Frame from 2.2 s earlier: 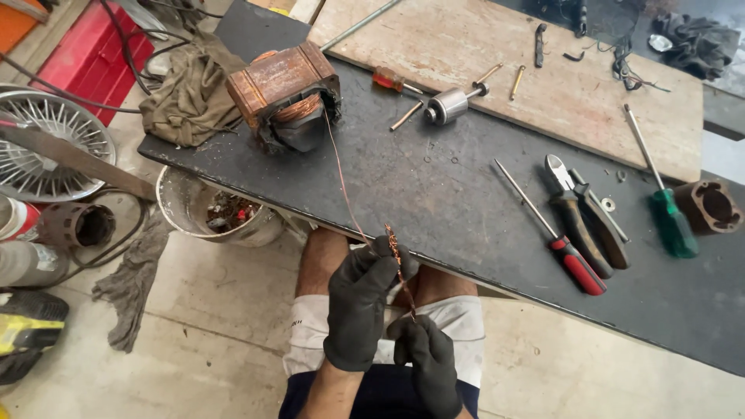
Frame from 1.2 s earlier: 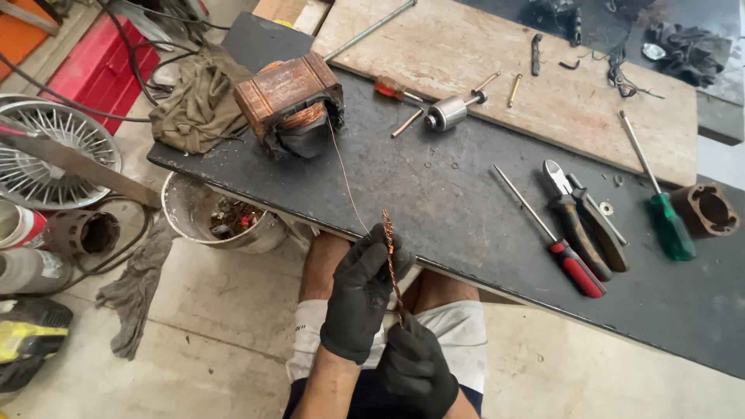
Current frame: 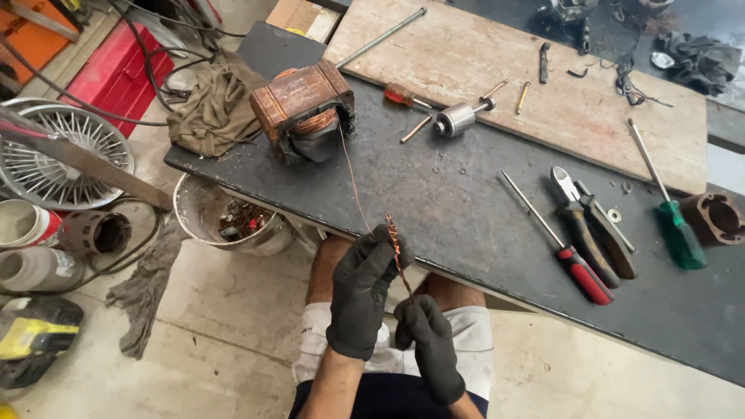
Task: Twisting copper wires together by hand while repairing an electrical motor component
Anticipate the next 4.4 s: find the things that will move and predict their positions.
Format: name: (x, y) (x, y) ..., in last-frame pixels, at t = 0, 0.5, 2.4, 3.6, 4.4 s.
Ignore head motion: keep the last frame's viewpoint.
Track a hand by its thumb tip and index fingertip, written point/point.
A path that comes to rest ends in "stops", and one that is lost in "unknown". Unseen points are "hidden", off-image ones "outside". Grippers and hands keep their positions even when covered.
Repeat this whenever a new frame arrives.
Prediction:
twisted copper wire bundle: (398, 258) (394, 264) hidden outside (476, 387)
left hand: (388, 251)/(390, 233) (389, 262)/(400, 269) unknown
right hand: (411, 307)/(402, 318) (440, 314)/(447, 281) (559, 343)/(555, 298) outside (556, 396)/(544, 378)

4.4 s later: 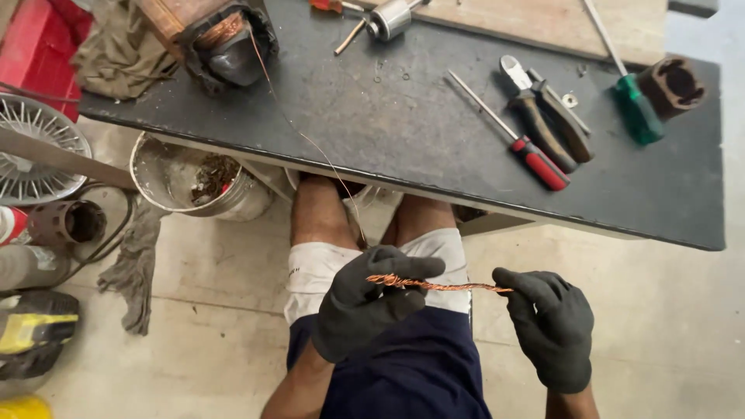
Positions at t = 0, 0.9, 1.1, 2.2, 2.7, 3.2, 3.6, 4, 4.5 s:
twisted copper wire bundle: (433, 286) (398, 256) (395, 246) (391, 253) (387, 245) (383, 246) (374, 238) (384, 239) (390, 252)
left hand: (424, 293)/(431, 258) (378, 230)/(400, 225) (376, 224)/(390, 219) (377, 225)/(392, 221) (367, 226)/(382, 226) (369, 223)/(397, 232) (358, 218)/(387, 226) (374, 220)/(396, 224) (373, 223)/(389, 230)
right hand: (516, 289)/(504, 273) (449, 313)/(456, 333) (440, 302)/(431, 283) (425, 311)/(405, 300) (429, 282)/(460, 346) (446, 259)/(444, 303) (437, 247)/(451, 287) (441, 268)/(431, 259) (427, 284)/(454, 328)

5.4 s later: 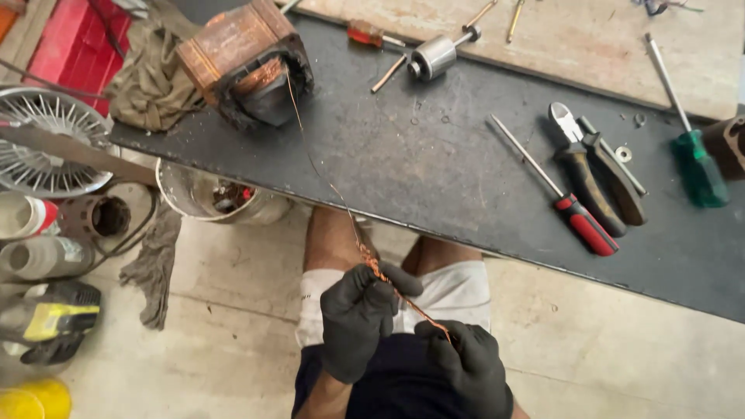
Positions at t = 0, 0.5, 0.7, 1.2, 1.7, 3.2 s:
left hand: (387, 281)/(410, 285) (388, 289)/(406, 275) (389, 290)/(404, 272) stops
right hand: (439, 338)/(422, 330) (444, 352)/(429, 374) (437, 359)/(431, 356) (438, 338)/(430, 374) (442, 334)/(424, 324) (442, 339)/(462, 388)

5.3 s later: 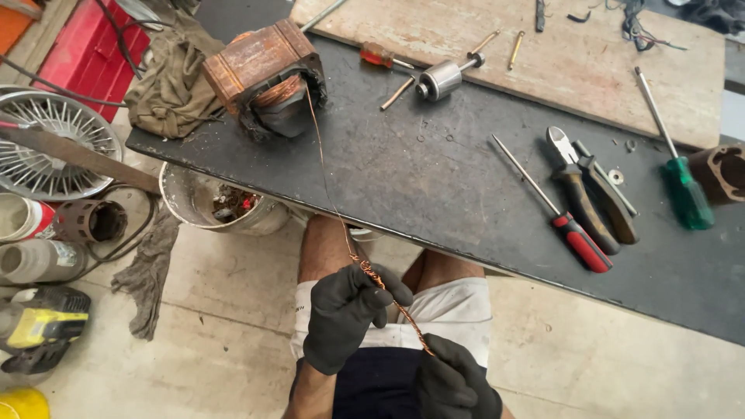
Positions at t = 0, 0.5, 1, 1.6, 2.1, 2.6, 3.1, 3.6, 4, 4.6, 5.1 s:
twisted copper wire bundle: (392, 301) (387, 292) (389, 286) (382, 280) (376, 261) (376, 258) (385, 260) (387, 264) (379, 261) (379, 252) (381, 244)
left hand: (389, 290)/(396, 288) (386, 285)/(399, 290) (392, 277)/(395, 274) (379, 265)/(387, 263) (377, 254)/(383, 251) (375, 248)/(383, 247) (381, 256)/(390, 239) (383, 258)/(394, 246) (375, 251)/(386, 242) (374, 240)/(384, 232) (376, 231)/(386, 223)
right hand: (428, 338)/(460, 387) (434, 329)/(456, 368) (430, 328)/(456, 374) (424, 325)/(407, 329) (409, 315)/(397, 303) (419, 301)/(408, 298) (412, 298)/(432, 335) (428, 307)/(418, 334) (413, 308)/(397, 307) (428, 290)/(426, 302) (408, 292)/(416, 338)

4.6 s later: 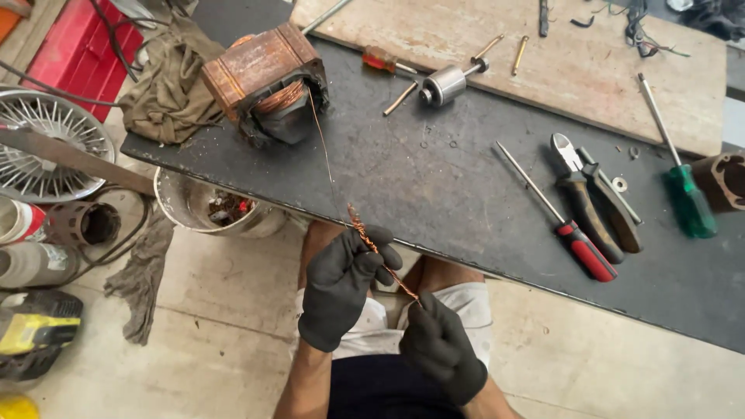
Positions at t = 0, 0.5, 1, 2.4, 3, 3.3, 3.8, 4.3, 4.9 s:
twisted copper wire bundle: (381, 260) (384, 253) (383, 252) (374, 253) (381, 256) (379, 258) (376, 257) (367, 247) (364, 239)
left hand: (377, 249)/(387, 240) (379, 240)/(389, 230) (386, 256)/(391, 227) (377, 248)/(379, 244) (381, 254)/(386, 228) (373, 252)/(371, 222) (372, 249)/(367, 227) (364, 238)/(362, 221) (361, 236)/(359, 209)
right hand: (430, 297)/(427, 309) (411, 301)/(419, 348) (438, 291)/(399, 286) (425, 301)/(411, 283) (422, 304)/(414, 341) (415, 310)/(412, 329) (414, 306)/(397, 319) (399, 304)/(390, 317) (408, 286)/(383, 299)

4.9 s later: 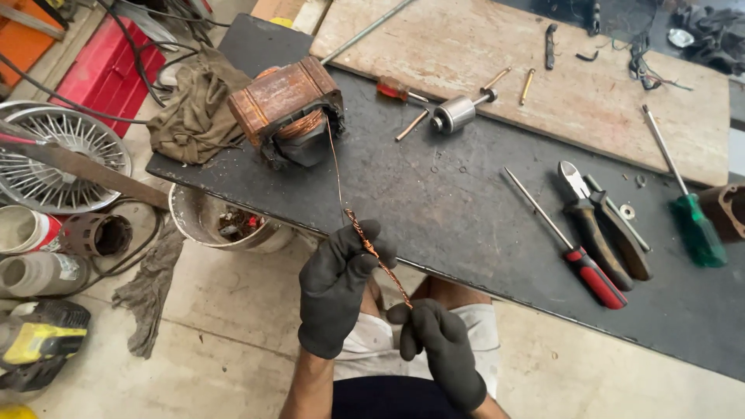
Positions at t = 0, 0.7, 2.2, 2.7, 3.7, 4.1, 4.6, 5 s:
twisted copper wire bundle: (377, 258) (380, 259) (375, 246) (376, 243) (374, 239) (374, 242) (383, 250) (413, 241)
left hand: (376, 256)/(374, 229) (374, 254)/(379, 229) (373, 243)/(373, 216) (366, 242)/(357, 213) (368, 239)/(363, 204) (378, 248)/(367, 208) (390, 253)/(386, 221) (413, 229)/(416, 204)
right hand: (418, 307)/(394, 318) (416, 312)/(406, 298) (405, 304)/(396, 290) (409, 304)/(404, 319) (405, 307)/(400, 286) (402, 303)/(394, 290) (423, 317)/(410, 293) (449, 326)/(431, 309)

